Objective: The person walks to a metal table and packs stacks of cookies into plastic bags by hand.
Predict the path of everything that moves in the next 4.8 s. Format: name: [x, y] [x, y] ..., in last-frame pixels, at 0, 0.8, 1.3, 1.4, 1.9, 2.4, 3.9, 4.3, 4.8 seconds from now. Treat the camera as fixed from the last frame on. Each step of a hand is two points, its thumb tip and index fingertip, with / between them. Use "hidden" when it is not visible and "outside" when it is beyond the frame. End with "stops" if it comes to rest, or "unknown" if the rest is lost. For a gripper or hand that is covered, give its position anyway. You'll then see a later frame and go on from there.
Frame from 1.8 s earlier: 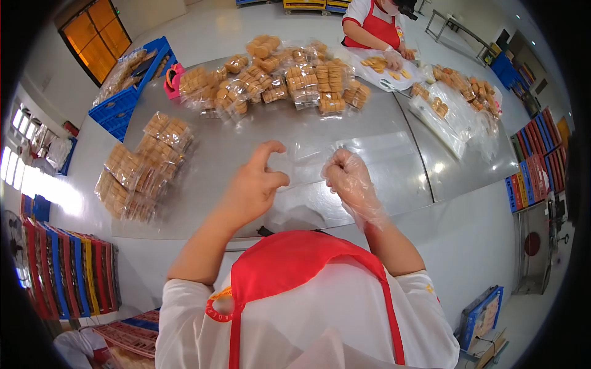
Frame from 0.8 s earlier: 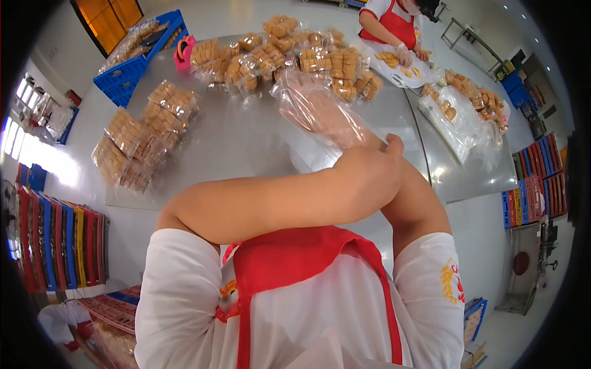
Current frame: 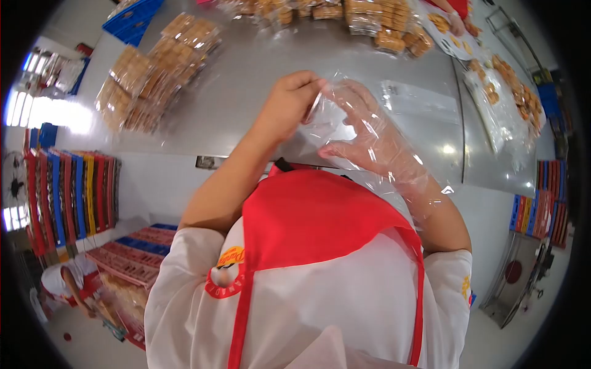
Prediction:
long clear plastic bag: [374, 143] [376, 145] [340, 106] [352, 98] [384, 88] [394, 84] [351, 88] stops
small wrapped pack of cookies: [364, 11] [364, 11] [364, 11] [364, 11] [364, 11] [363, 1] [346, 144] [337, 143] [339, 141]
left hand: [321, 79]/[322, 89] [322, 97]/[323, 96] [275, 78]/[275, 68] [274, 71]/[273, 63] [364, 22]/[353, 15] [363, 12]/[356, 14] [342, 117]/[344, 115] [332, 123]/[332, 123] [331, 123]/[329, 121]
right hand: [325, 151]/[328, 91] [334, 152]/[331, 107] [383, 138]/[381, 116] [404, 134]/[402, 122] [394, 134]/[393, 131] [398, 135]/[396, 131] [366, 118]/[357, 121] [352, 124]/[346, 127] [356, 127]/[353, 125]

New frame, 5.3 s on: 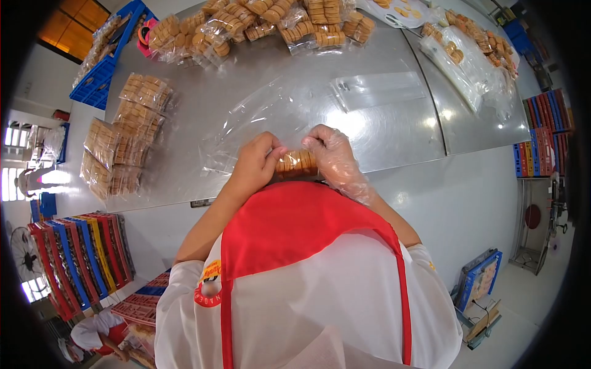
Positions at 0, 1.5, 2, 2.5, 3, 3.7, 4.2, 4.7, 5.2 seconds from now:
long clear plastic bag: [257, 118] [257, 118] [257, 118] [257, 118] [257, 118] [287, 138] [313, 107] [315, 127] [279, 139]
small wrapped pack of cookies: [296, 163] [291, 168] [292, 163] [296, 174] [342, 156] [361, 142] [361, 141] [358, 137] [375, 77]
left hand: [283, 146]/[276, 145] [273, 158]/[282, 151] [276, 159]/[281, 146] [282, 155]/[290, 153] [304, 104]/[298, 92] [284, 122]/[285, 112] [272, 100]/[283, 86] [268, 104]/[265, 108] [234, 109]/[249, 85]
right hand: [306, 141]/[308, 143] [302, 156]/[292, 153] [300, 148]/[290, 145] [300, 186]/[292, 148] [351, 145]/[339, 131] [374, 136]/[359, 121] [374, 135]/[359, 120] [370, 132]/[356, 117] [410, 105]/[358, 21]

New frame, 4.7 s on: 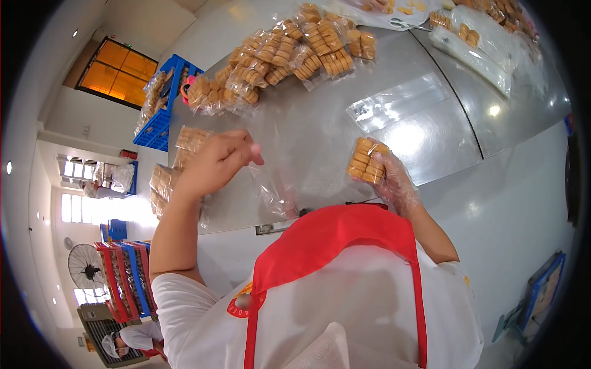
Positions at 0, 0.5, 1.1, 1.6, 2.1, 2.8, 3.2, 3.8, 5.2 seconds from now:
long clear plastic bag: [268, 171] [256, 172] [233, 118] [329, 126] [307, 148] [294, 151] [329, 153] stops
small wrapped pack of cookies: [368, 161] [274, 128] [270, 152] [293, 97] [246, 137] [241, 159] [297, 141] [287, 137] [289, 133]
left hand: [253, 154]/[255, 156] [235, 160]/[245, 139] [247, 162]/[257, 116] [355, 236]/[385, 210] [198, 136]/[212, 97] [182, 145]/[211, 104] [313, 175]/[329, 177] [320, 183]/[322, 188] [314, 191]/[320, 197]
right hand: [376, 154]/[368, 140] [274, 150]/[262, 84] [263, 163]/[253, 134] [285, 99]/[298, 72] [235, 160]/[230, 114] [249, 170]/[212, 163] [296, 153]/[281, 141] [288, 146]/[272, 139] [305, 162]/[303, 157]

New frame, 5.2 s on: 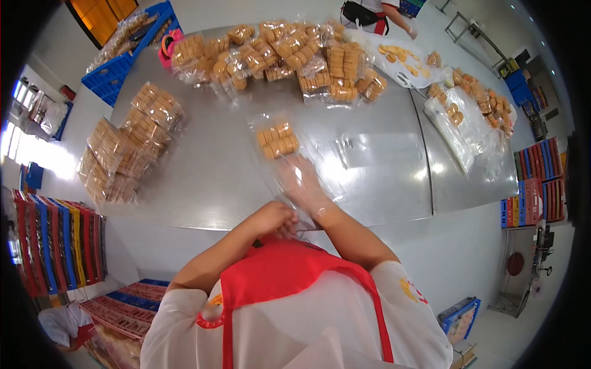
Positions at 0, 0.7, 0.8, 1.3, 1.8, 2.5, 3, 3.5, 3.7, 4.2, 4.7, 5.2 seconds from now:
long clear plastic bag: [294, 168] [289, 170] [290, 167] [292, 166] [293, 170] [314, 164] [316, 169] [325, 175] [319, 167] [307, 159] stops
small wrapped pack of cookies: [277, 140] [277, 141] [278, 141] [278, 142] [278, 141] [295, 159] [298, 163] [301, 160] [298, 148] [293, 136] [293, 136] hidden
small wrapped pack of cookies: [344, 62] [344, 62] [344, 62] [344, 62] [344, 62] [344, 62] [344, 62] [344, 62] [344, 62] [344, 62] [348, 61] [314, 160]
left hand: [289, 210]/[293, 217] [257, 115]/[252, 128] [254, 116]/[251, 128] [253, 121]/[254, 128] [276, 110]/[278, 108] [276, 138]/[283, 135] [277, 145]/[280, 133] [288, 173]/[315, 138] [283, 154]/[312, 127] [260, 179]/[258, 170] [258, 184]/[257, 179] [325, 181]/[287, 126]
right hand: [285, 177]/[283, 171] [320, 129]/[322, 134] [298, 114]/[303, 122] [281, 107]/[285, 115] [317, 160]/[320, 163] [367, 153]/[365, 155] [379, 154]/[378, 158] [365, 186]/[363, 190] [370, 196]/[367, 198] [393, 108]/[402, 97] [366, 59]/[366, 57] [329, 134]/[323, 120]

